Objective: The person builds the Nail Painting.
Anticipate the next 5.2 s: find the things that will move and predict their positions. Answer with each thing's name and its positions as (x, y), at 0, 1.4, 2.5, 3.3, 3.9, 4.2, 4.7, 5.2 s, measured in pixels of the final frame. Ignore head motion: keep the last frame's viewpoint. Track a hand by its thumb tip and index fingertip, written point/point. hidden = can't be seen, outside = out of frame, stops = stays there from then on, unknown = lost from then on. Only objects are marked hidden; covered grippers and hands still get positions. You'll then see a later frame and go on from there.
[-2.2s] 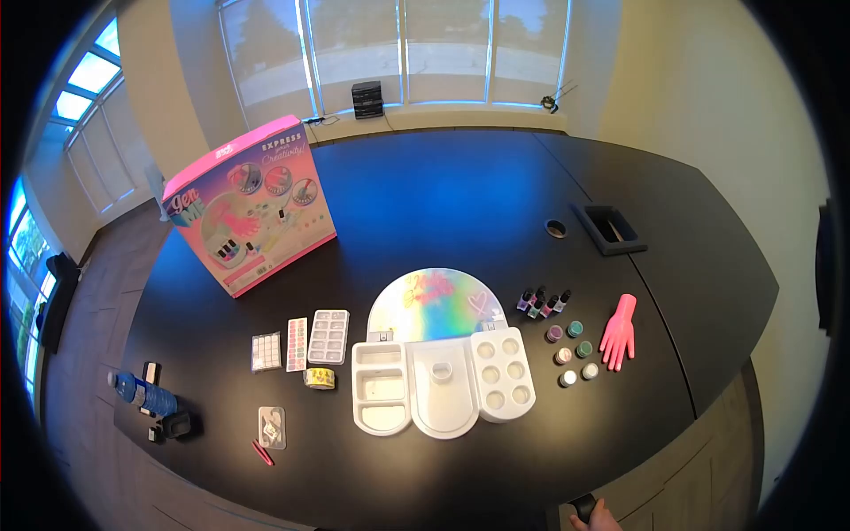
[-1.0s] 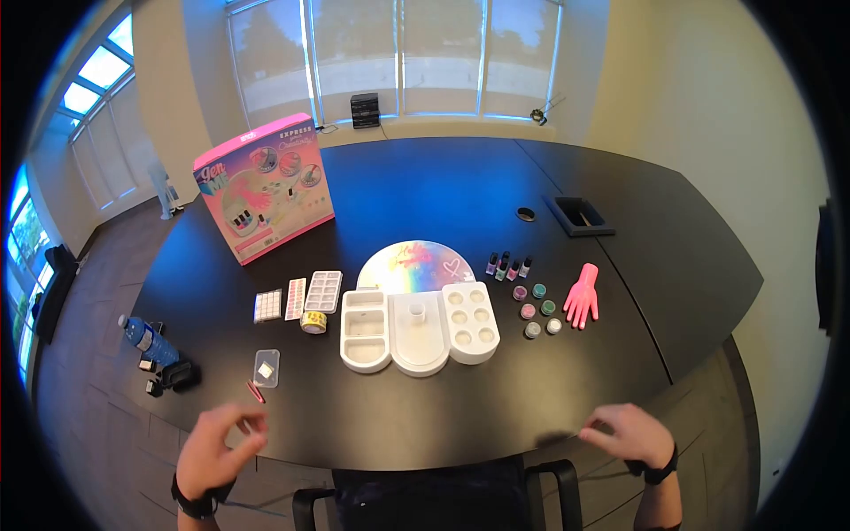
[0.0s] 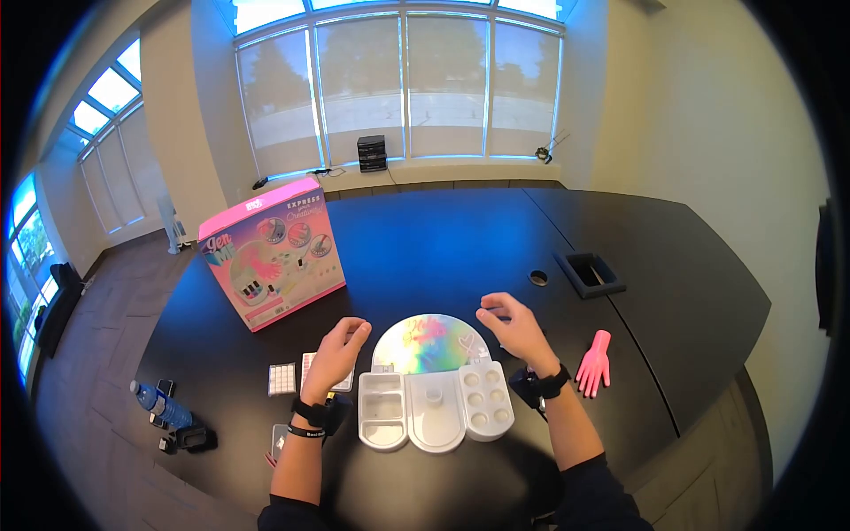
left hand: (366, 323)/(365, 322) (359, 318)/(371, 337) (355, 333)/(366, 333) (365, 347)/(364, 352) (366, 353)/(365, 357) (367, 352)/(364, 351) (384, 374)/(376, 362) (367, 372)/(361, 360)
right hand: (477, 309)/(484, 297) (476, 318)/(481, 332) (490, 341)/(494, 323) (491, 345)/(493, 338) (491, 345)/(493, 344) (494, 340)/(497, 339) (516, 335)/(514, 334) (518, 342)/(517, 341)

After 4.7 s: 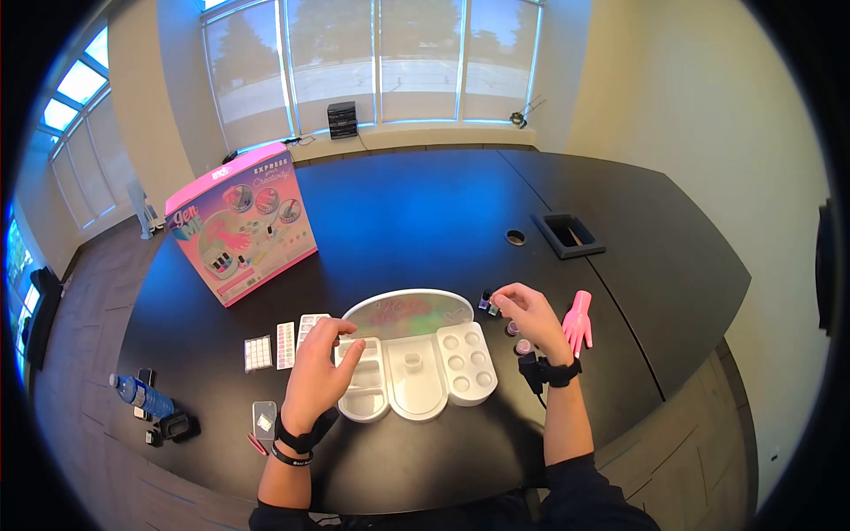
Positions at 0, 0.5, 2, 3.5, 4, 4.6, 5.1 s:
pink practice hand: (578, 323) (578, 323) (578, 323) (507, 300) (435, 347) (423, 356) (413, 365)
left hand: (359, 340)/(351, 327) (342, 338)/(335, 327) (311, 323)/(305, 312) (386, 361)/(379, 335) (422, 400)/(408, 326) (417, 400)/(410, 341) (402, 403)/(401, 348)
right hand: (495, 295)/(493, 294) (498, 302)/(496, 301) (555, 286)/(564, 278) (489, 320)/(519, 256) (422, 372)/(439, 300) (410, 377)/(426, 320) (422, 376)/(419, 341)

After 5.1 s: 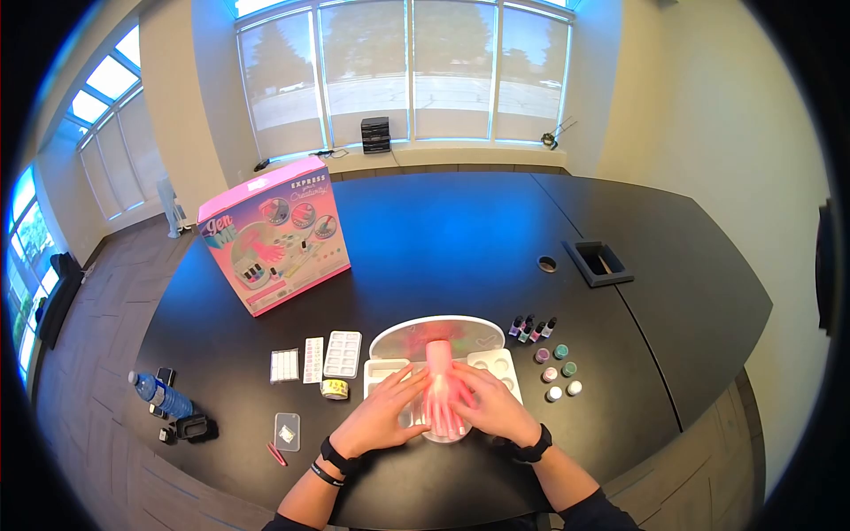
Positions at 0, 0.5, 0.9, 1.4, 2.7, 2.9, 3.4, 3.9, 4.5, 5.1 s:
left hand: (428, 425)/(432, 372) (426, 424)/(432, 373) (426, 424)/(432, 375) (425, 424)/(430, 376) (431, 425)/(435, 375) (431, 422)/(434, 373) (409, 408)/(415, 371) (338, 357)/(339, 329) (330, 374)/(339, 327) (322, 344)/(328, 321)
right hand: (450, 399)/(450, 366) (449, 401)/(450, 372) (448, 401)/(448, 373) (450, 401)/(449, 373) (448, 402)/(448, 373) (447, 402)/(447, 374) (459, 397)/(461, 365) (516, 368)/(518, 352) (523, 366)/(524, 353) (522, 366)/(524, 354)

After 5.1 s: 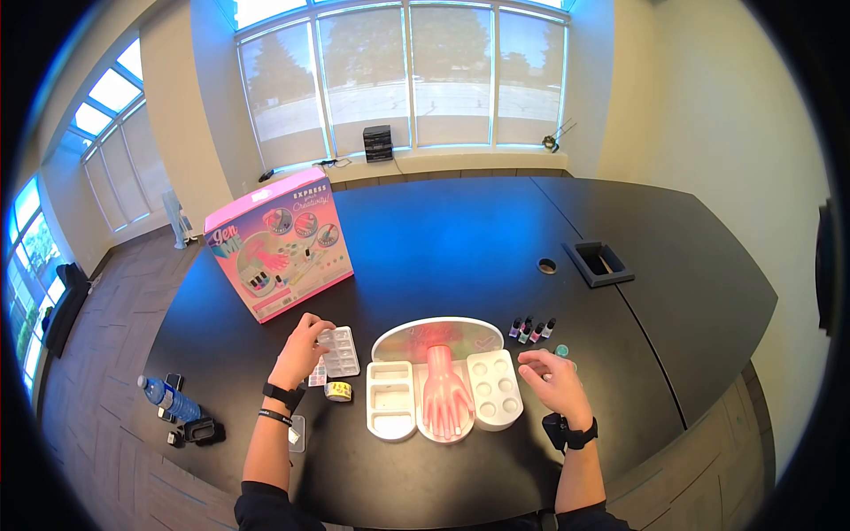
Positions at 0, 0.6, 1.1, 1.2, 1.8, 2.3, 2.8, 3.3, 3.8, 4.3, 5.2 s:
white compartment tray of nail tips: (339, 352) (354, 354) (387, 362) (387, 363) (389, 359) stops
narrow pack of pink nails: (317, 373) (317, 373) (317, 373) (317, 373) (317, 373) (317, 373) (317, 373) (317, 373) (317, 361) (315, 358) (374, 355)
left hand: (326, 348)/(331, 326) (333, 353)/(340, 336) (367, 359)/(377, 347) (369, 360)/(377, 349) (372, 353)/(373, 345) (372, 354)/(371, 342) (351, 347)/(349, 330) (313, 366)/(317, 338) (317, 379)/(319, 337) (306, 342)/(310, 331) (361, 362)/(364, 356)

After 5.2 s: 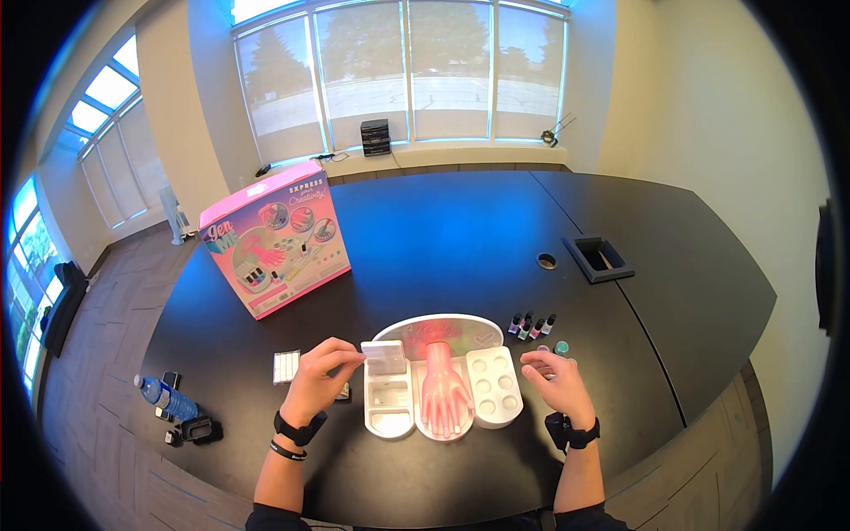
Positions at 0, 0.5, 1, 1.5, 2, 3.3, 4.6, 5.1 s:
small clear case of white nails: (286, 366) (286, 366) (286, 366) (286, 366) (286, 366) (288, 365) (386, 360) (388, 363)
left hand: (358, 360)/(362, 353) (367, 356)/(372, 352) (368, 350)/(368, 343) (365, 353)/(365, 343) (290, 361)/(296, 336) (275, 364)/(277, 355) (381, 363)/(384, 354) (383, 369)/(386, 364)

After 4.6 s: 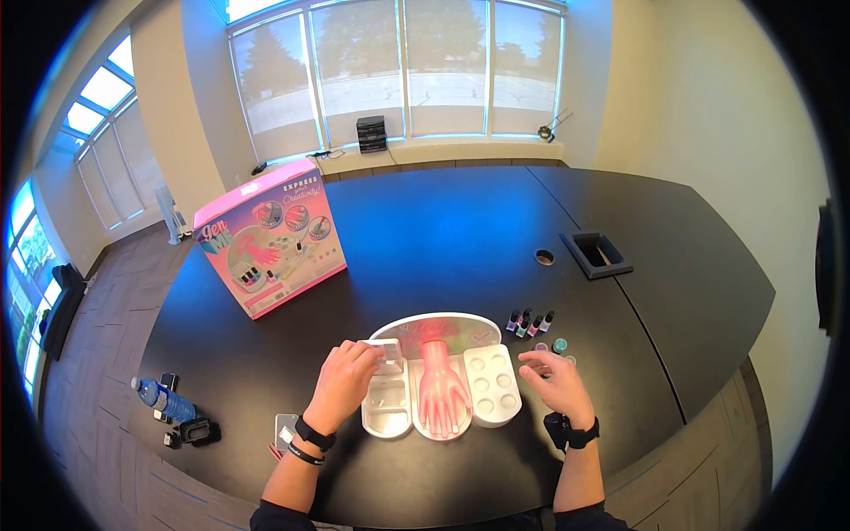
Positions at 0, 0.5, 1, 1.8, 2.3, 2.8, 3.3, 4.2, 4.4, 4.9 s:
roll of gold nail form stickers: (327, 388) (327, 388) (327, 388) (327, 388) (330, 394) (368, 405) (380, 403) stops
left hand: (377, 363)/(380, 353) (380, 369)/(382, 363) (377, 368)/(384, 357) (333, 382)/(328, 364) (332, 391)/(331, 374) (370, 397)/(364, 381) (384, 401)/(379, 390) stops
right hand: (521, 367)/(522, 353) (520, 367)/(522, 353) (519, 367)/(521, 353) (522, 365)/(523, 352) (501, 378)/(502, 365) (502, 376)/(505, 363) (502, 376)/(504, 365) (534, 354)/(537, 342) (536, 343)/(538, 332) (513, 331)/(512, 316)

